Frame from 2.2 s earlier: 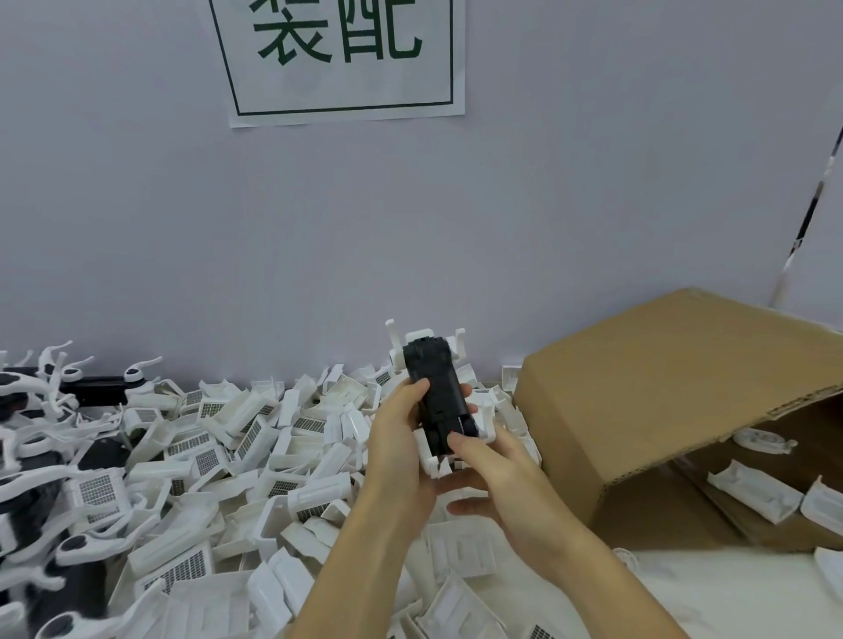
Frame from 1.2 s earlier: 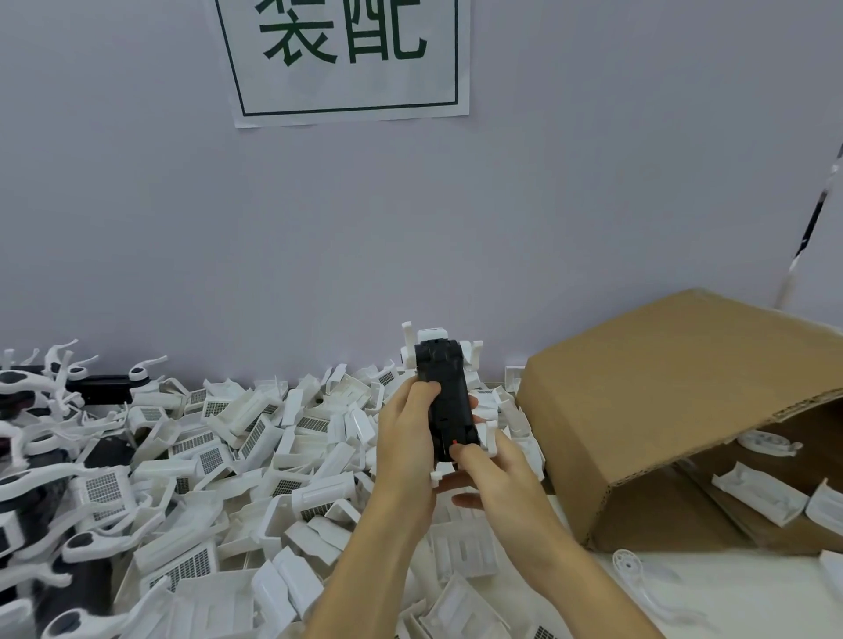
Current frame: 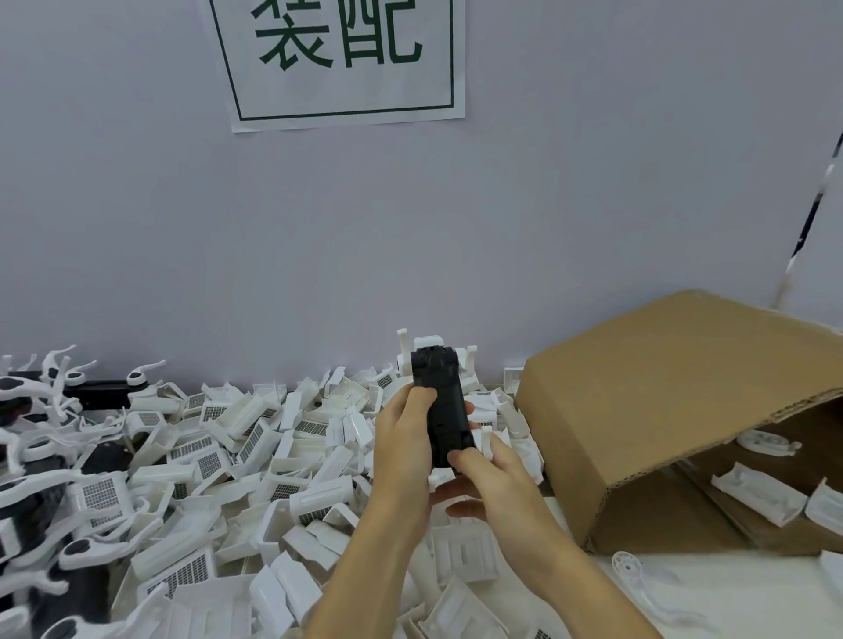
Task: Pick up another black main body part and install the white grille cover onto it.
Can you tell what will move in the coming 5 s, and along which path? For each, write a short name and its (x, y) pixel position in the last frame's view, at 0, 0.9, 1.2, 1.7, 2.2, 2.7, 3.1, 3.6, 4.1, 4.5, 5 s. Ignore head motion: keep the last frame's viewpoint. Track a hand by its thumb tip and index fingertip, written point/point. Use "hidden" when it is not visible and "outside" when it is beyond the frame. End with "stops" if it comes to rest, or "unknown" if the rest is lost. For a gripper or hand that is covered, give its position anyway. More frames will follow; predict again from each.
black robot dog body with white legs: (441, 404) (422, 401) (436, 401) (449, 395) (406, 397) (402, 395) (448, 422) (462, 439) (464, 423) (490, 431) (476, 431)
white grille cover: (464, 553) (464, 553) (464, 553) (464, 553) (464, 553) (461, 501) (497, 420) (483, 408) (490, 419) (503, 406) (487, 422)
left hand: (435, 394)/(462, 394) (453, 388)/(441, 404) (460, 381)/(464, 404) (426, 363)/(463, 378) (376, 361)/(417, 366) (372, 358)/(413, 362) (441, 374)/(467, 394) (454, 392)/(486, 400) (445, 400)/(470, 408) (477, 397)/(503, 392) (489, 400)/(501, 397)
right hand: (448, 449)/(433, 443) (462, 435)/(444, 407) (437, 441)/(437, 429) (481, 416)/(447, 419) (468, 424)/(452, 427) (464, 476)/(475, 487) (511, 402)/(497, 398) (463, 440)/(464, 403) (479, 425)/(480, 435) (486, 410)/(487, 429) (476, 431)/(500, 459)

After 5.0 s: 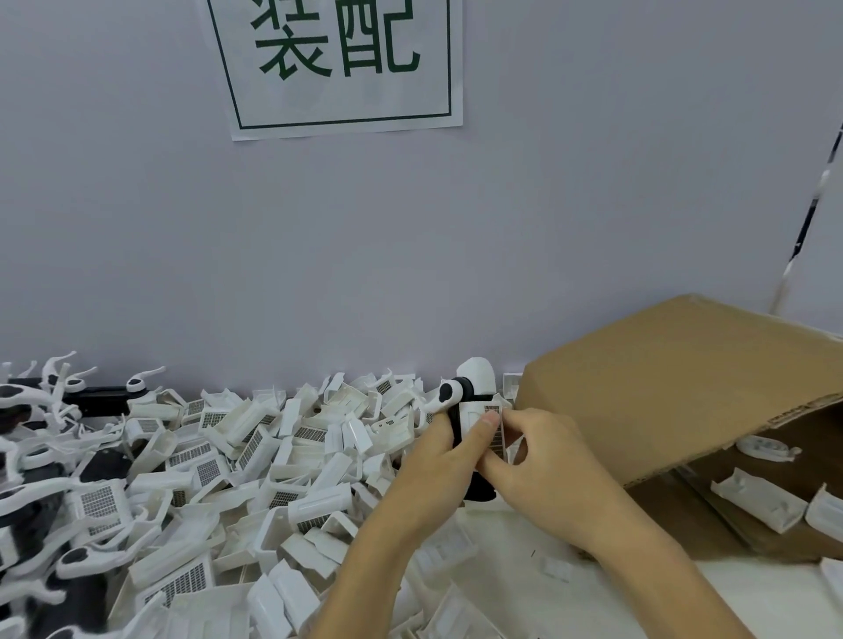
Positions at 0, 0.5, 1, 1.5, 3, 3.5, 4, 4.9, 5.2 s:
black robot dog body with white legs: (474, 437) (458, 423) (471, 432) (485, 432) (498, 413) (490, 405) (489, 403) (505, 390) (484, 412)
white grille cover: (485, 430) (461, 414) (471, 425) (487, 424) (498, 403) (491, 391) (489, 394) (506, 378) (494, 392)
left hand: (487, 407)/(499, 403) (462, 392)/(489, 396) (455, 374)/(499, 412) (473, 377)/(509, 401) (483, 389)/(506, 439) (483, 396)/(509, 403) (478, 410)/(502, 411) (417, 388)/(437, 413) (419, 367)/(433, 346)
right hand: (474, 438)/(498, 466) (474, 404)/(462, 438) (477, 389)/(445, 401) (486, 386)/(458, 397) (497, 392)/(476, 395) (498, 405)/(478, 388) (495, 410)/(480, 387) (509, 396)/(509, 379) (525, 388)/(489, 426)

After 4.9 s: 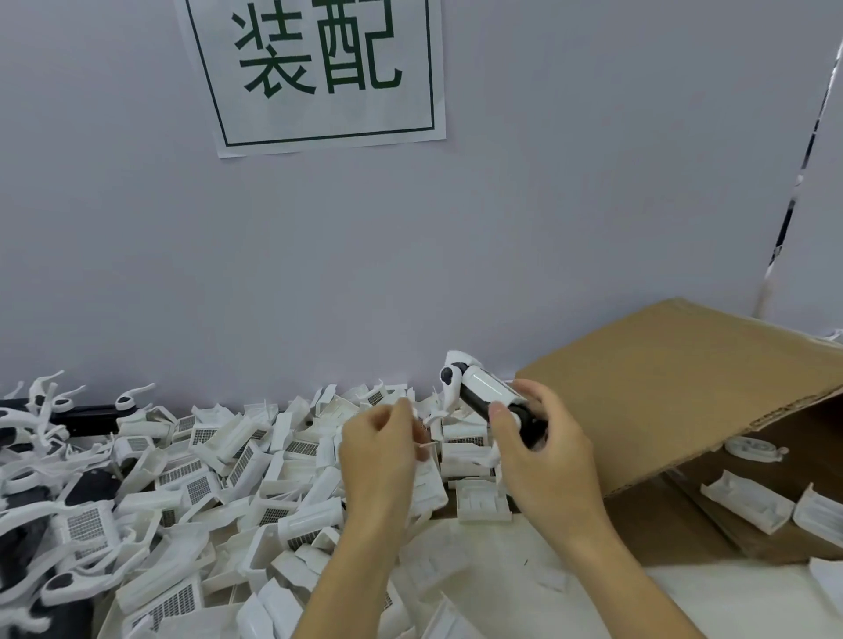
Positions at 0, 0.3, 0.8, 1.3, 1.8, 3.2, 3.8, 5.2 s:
black robot dog body with white legs: (493, 399) (471, 423) (467, 427) (448, 431) (442, 425) (479, 430) (404, 445) (459, 427)
white grille cover: (490, 389) (479, 403) (475, 407) (445, 428) (438, 422) hidden hidden (468, 411)
left hand: (405, 400)/(426, 424) (406, 379)/(420, 357) (407, 388)/(429, 390) (402, 387)/(404, 389) (394, 385)/(402, 389) (468, 398)/(446, 401) (346, 386)/(400, 399) (403, 375)/(422, 394)
right hand: (496, 406)/(497, 389) (511, 398)/(478, 436) (499, 399)/(472, 428) (458, 494)/(457, 411) (456, 471)/(457, 396) (501, 430)/(446, 455) (454, 443)/(396, 503) (484, 439)/(465, 437)

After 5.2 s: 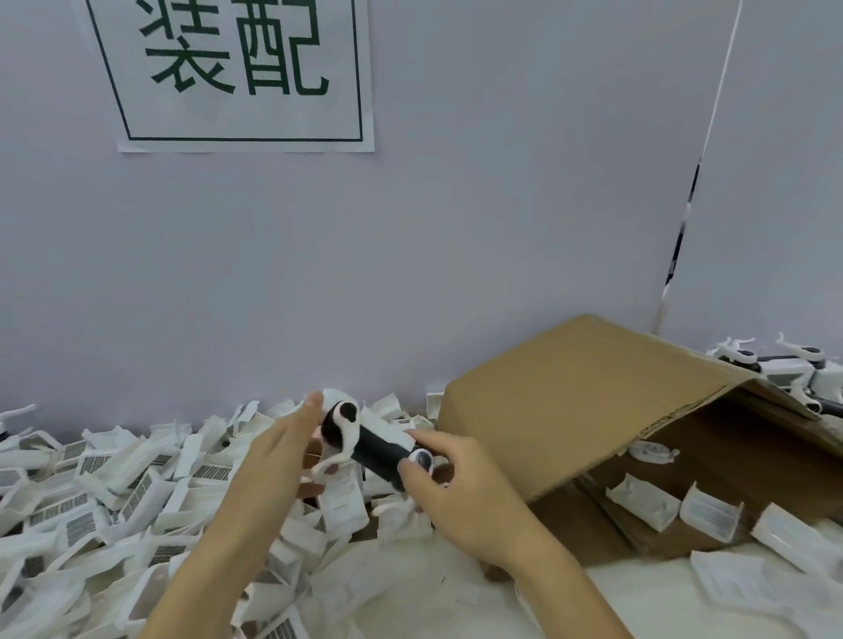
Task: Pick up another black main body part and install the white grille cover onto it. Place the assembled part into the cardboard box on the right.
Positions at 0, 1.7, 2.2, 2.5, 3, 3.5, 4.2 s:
black robot dog body with white legs: hidden hidden hidden hidden (147, 323) (400, 439) (346, 443)
left hand: (315, 393)/(339, 411) (203, 489)/(237, 460) unknown
right hand: (400, 456)/(381, 455) (417, 488)/(391, 495) unknown

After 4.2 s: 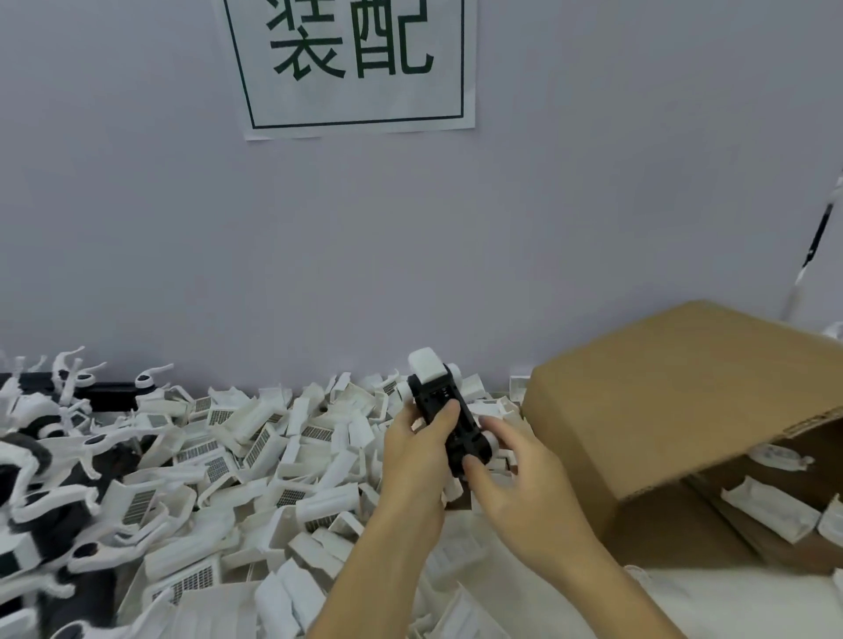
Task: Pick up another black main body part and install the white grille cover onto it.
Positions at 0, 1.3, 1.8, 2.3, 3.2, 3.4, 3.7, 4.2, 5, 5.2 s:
black robot dog body with white legs: (448, 415) (506, 434) (515, 435) (436, 403) (446, 413) (450, 415) stops
left hand: (456, 406)/(458, 398) (503, 456)/(523, 449) (503, 454)/(532, 449) (419, 392)/(445, 391) (431, 392)/(475, 401) (436, 391)/(478, 403) (442, 389)/(482, 403) (440, 395)/(473, 406) stops
right hand: (461, 452)/(458, 416) (491, 427)/(526, 377) (498, 422)/(522, 382) (517, 403)/(534, 372) (441, 454)/(437, 427) (456, 465)/(442, 434) (459, 461)/(445, 429) (457, 460)/(448, 428) (455, 453)/(452, 431) (458, 462)/(451, 431)

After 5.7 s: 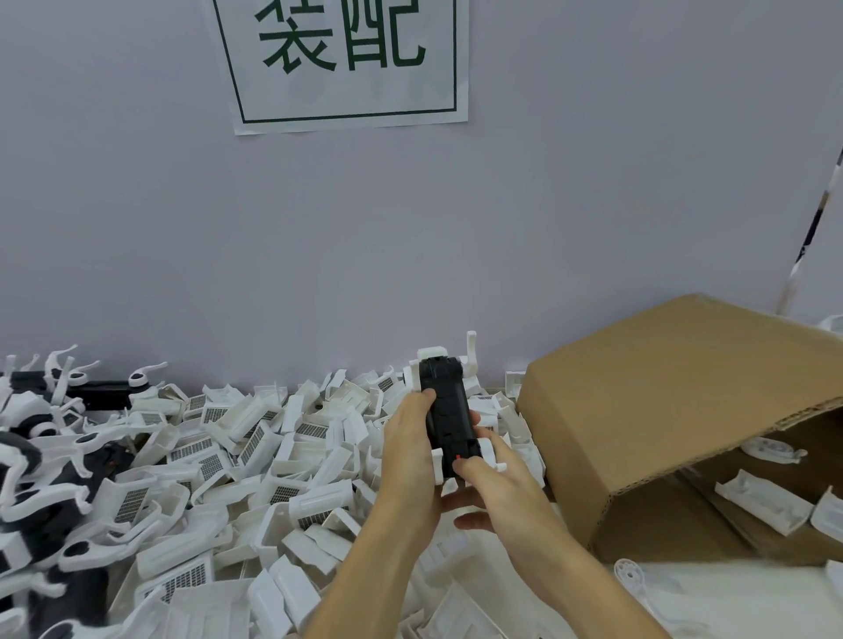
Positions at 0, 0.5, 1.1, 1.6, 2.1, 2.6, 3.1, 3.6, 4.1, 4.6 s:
black robot dog body with white legs: (449, 412) (449, 415) (448, 414) (418, 406) (436, 410) (403, 406) (431, 405) (495, 426) stops
white grille cover: (445, 552) (445, 552) (445, 552) (445, 552) (445, 552) (445, 552) (479, 469) (512, 412) (502, 416) (496, 415)
left hand: (435, 393)/(461, 395) (434, 394)/(462, 399) (428, 398)/(463, 403) (440, 385)/(441, 400) (438, 395)/(459, 409) (403, 390)/(418, 394) (418, 395)/(439, 387) (476, 410)/(516, 392) (479, 399)/(507, 381) (479, 395)/(505, 378)
right hand: (455, 460)/(448, 425) (455, 459)/(444, 428) (455, 455)/(445, 417) (435, 456)/(446, 399) (464, 434)/(455, 405) (445, 557)/(426, 480) (481, 466)/(484, 412) (501, 403)/(522, 374) (490, 407)/(504, 391) (487, 402)/(505, 383)

